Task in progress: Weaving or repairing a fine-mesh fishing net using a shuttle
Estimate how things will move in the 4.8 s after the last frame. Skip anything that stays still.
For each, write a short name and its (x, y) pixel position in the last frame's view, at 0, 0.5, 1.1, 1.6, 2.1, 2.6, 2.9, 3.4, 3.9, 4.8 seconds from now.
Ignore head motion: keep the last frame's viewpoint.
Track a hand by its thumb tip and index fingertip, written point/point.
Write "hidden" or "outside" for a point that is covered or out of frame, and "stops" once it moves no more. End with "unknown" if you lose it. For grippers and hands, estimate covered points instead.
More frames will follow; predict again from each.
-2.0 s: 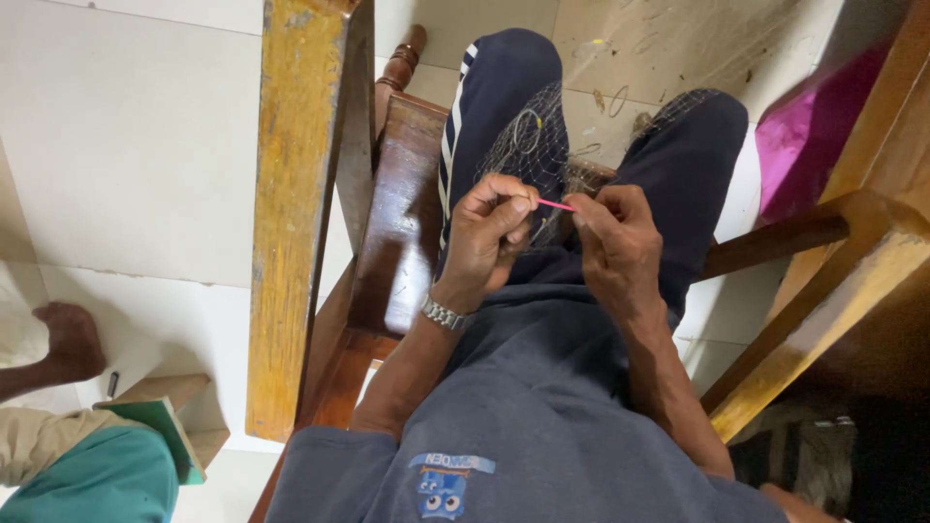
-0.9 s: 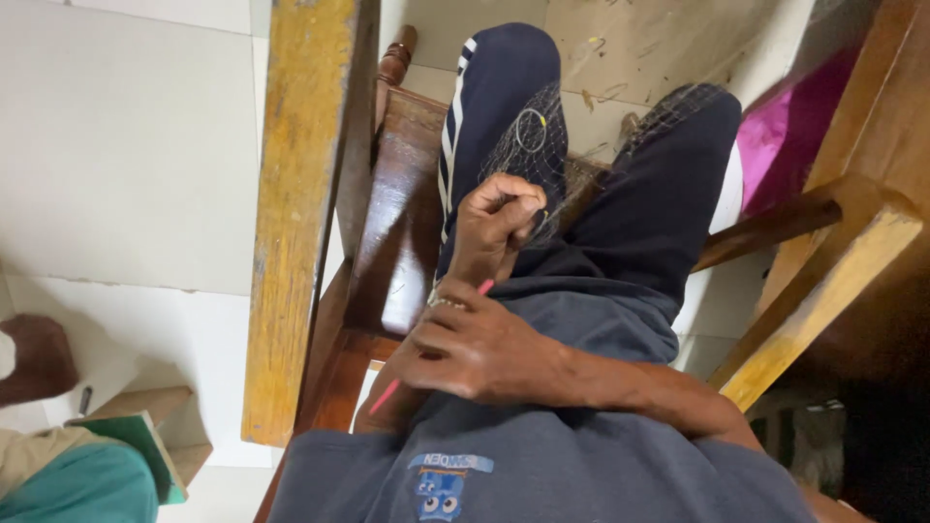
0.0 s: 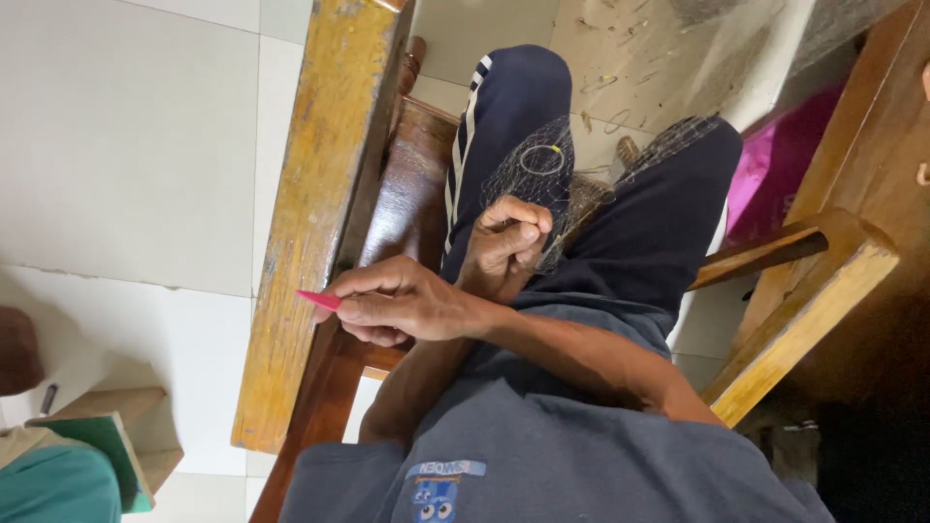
pink netting shuttle: (328, 302) (298, 279) (304, 313) (295, 303) (283, 309) (237, 446) (313, 346) (608, 216) (595, 210) (442, 444)
fine-mesh fishing net: (543, 186) (528, 172) (519, 167) (514, 161) (513, 152) (527, 154) (542, 155) (570, 161) (578, 164) (579, 174)
left hand: (536, 230)/(532, 223) (528, 226)/(514, 209) (529, 234)/(511, 209) (519, 215)/(506, 196) (514, 198)/(497, 190) (531, 199)/(515, 191) (544, 200)/(532, 190) (573, 213)/(561, 190) (583, 222)/(572, 198) (576, 225)/(567, 208)
right hand: (347, 311)/(314, 317) (316, 292)/(283, 298) (319, 320)/(289, 327) (312, 314)/(284, 318) (304, 316)/(270, 315) (262, 426)/(249, 412) (374, 350)/(349, 315) (627, 220)/(621, 206) (616, 220)/(616, 199) (469, 427)/(453, 428)

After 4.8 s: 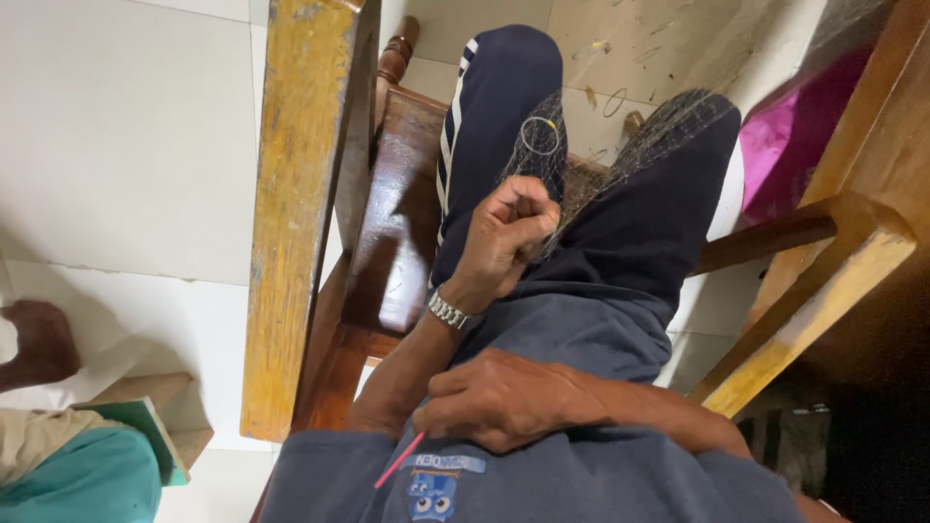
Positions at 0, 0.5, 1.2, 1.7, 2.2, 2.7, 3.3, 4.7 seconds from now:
pink netting shuttle: (410, 447) (409, 454) (347, 414) (277, 389) (588, 157) (567, 222) (498, 230) (446, 402)
fine-mesh fishing net: (555, 167) (550, 184) (531, 184) (518, 186) (527, 176) (543, 168) (550, 170) (530, 159)
left hand: (554, 220)/(543, 204) (534, 238)/(527, 217) (521, 247)/(507, 225) (506, 241)/(485, 226) (519, 225)/(499, 212) (529, 219)/(512, 200) (538, 217)/(522, 205) (508, 220)/(504, 210)
right hand: (436, 432)/(423, 430) (427, 450)/(404, 455) (360, 415)/(366, 424) (295, 388)/(279, 393) (632, 145)/(617, 145) (583, 222)/(578, 211) (530, 219)/(532, 219) (461, 395)/(451, 390)

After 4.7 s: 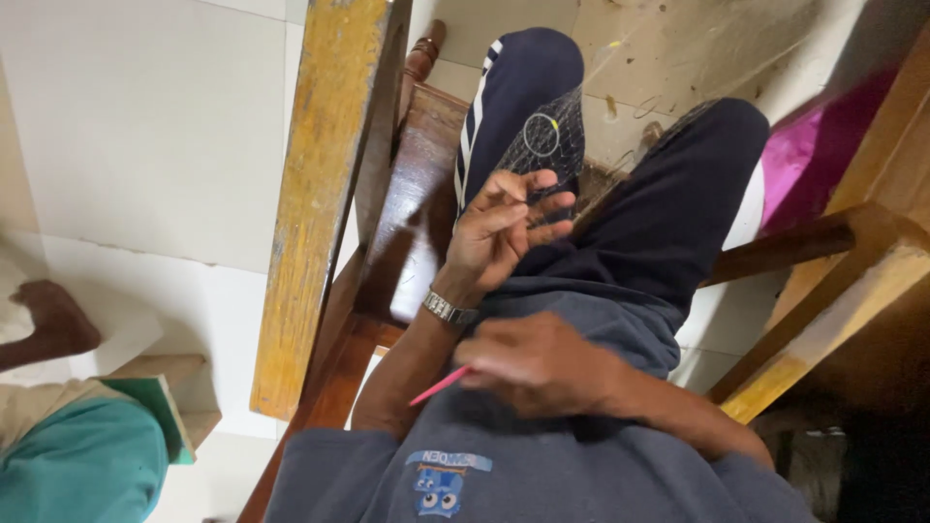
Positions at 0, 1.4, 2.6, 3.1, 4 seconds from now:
pink netting shuttle: (453, 376) (613, 172) (593, 222) (601, 220) (554, 230)
fine-mesh fishing net: (549, 151) (560, 145) (572, 166) stops
left hand: (524, 209)/(521, 199) (535, 194)/(532, 187) (551, 213)/(531, 215) stops
right hand: (468, 370)/(458, 366) (567, 200)/(573, 204) (606, 212)/(591, 213) (612, 215)/(601, 208) (559, 235)/(556, 210)

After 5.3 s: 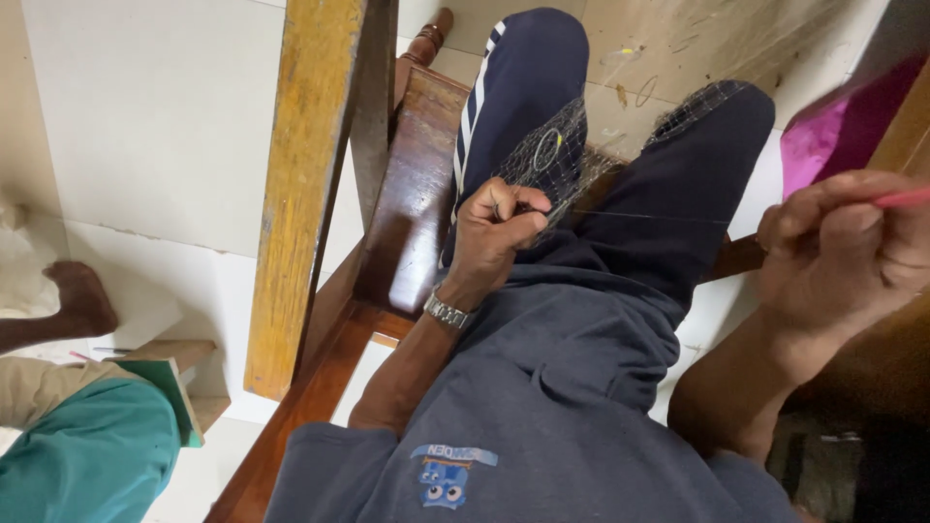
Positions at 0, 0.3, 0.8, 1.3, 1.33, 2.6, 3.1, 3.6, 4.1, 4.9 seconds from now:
pink netting shuttle: (901, 199) (890, 304) (290, 319) (332, 456) (332, 462) (293, 435) (280, 413) (247, 382) (259, 269) (614, 175)
fine-mesh fishing net: (555, 167) (552, 162) (556, 166) (572, 184) (572, 184) (566, 174) (551, 156) (561, 156) (562, 161) (568, 160)
left hand: (543, 219)/(501, 225) (540, 215)/(499, 229) (541, 218)/(504, 231) (550, 233)/(521, 234) (550, 234)/(521, 234) (528, 228)/(499, 223) (516, 219)/(486, 208) (526, 214)/(501, 210) (535, 226)/(495, 227) (548, 216)/(513, 211)
right hand: (861, 211)/(842, 192) outside/(795, 281) (302, 340)/(276, 302) (359, 460)/(332, 441) (358, 465)/(331, 448) (305, 435)/(293, 424) (290, 417)/(277, 411) (274, 375)/(257, 370) (270, 282)/(253, 287) (640, 155)/(622, 162)

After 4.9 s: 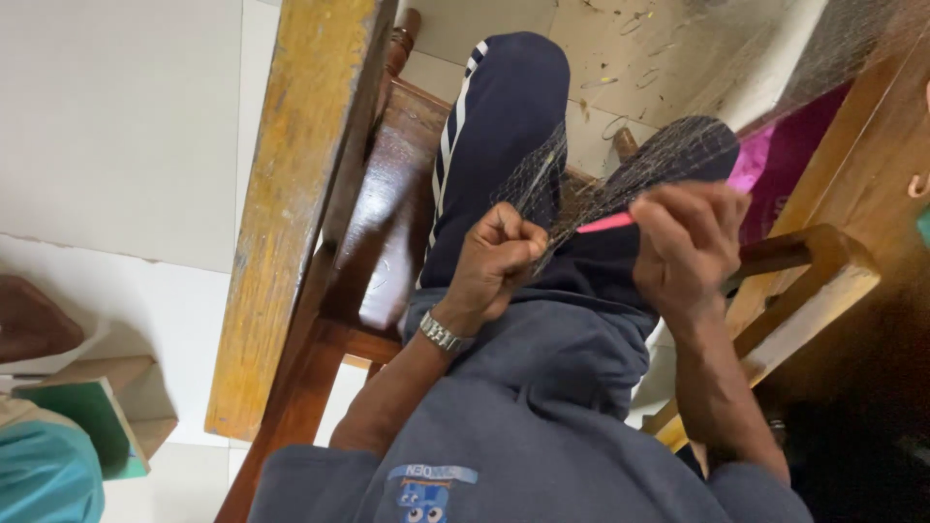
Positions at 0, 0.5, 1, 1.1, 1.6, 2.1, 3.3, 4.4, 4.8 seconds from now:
pink netting shuttle: (618, 221) (588, 248) (559, 256) (556, 254) outside outside (344, 488) (449, 503) (597, 276)
fine-mesh fishing net: (564, 196) (586, 197) (584, 202) (585, 201) (582, 216) (577, 229) (598, 249) (602, 237) (598, 237)
left hand: (543, 250)/(508, 243) (560, 253)/(529, 241) (564, 257)/(533, 248) (560, 257)/(530, 247) (560, 262)/(529, 254) (543, 274)/(521, 265) (542, 302)/(536, 259) (552, 285)/(541, 296) (550, 283)/(555, 284)
right hand: (643, 204)/(626, 210) (610, 243)/(601, 238) (566, 260)/(566, 237) (565, 253)/(563, 238) outside outside (364, 495)/(343, 469) (475, 495)/(440, 471) (608, 280)/(601, 271)

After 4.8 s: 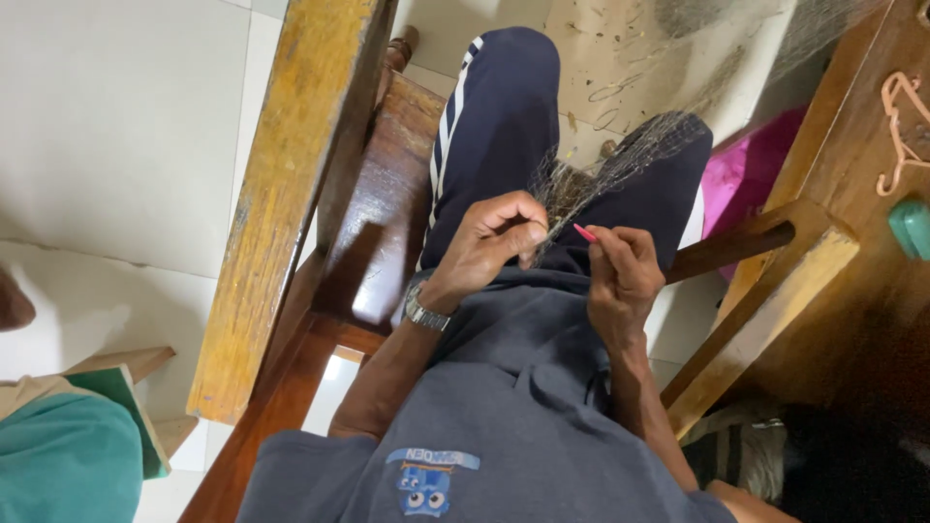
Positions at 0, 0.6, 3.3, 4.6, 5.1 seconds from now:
pink netting shuttle: (589, 235) (568, 240) (845, 189) (620, 236) (622, 239)
fine-mesh fishing net: (589, 182) (590, 185) (591, 156) (627, 195) (628, 199)
left hand: (544, 229)/(549, 233) (542, 226)/(546, 235) (560, 197)/(560, 183) (570, 184)/(563, 169) (564, 215)/(566, 163)
right hand: (599, 240)/(592, 229) (577, 239)/(576, 230) (891, 241)/(880, 218) (587, 237)/(583, 237) (577, 243)/(579, 235)

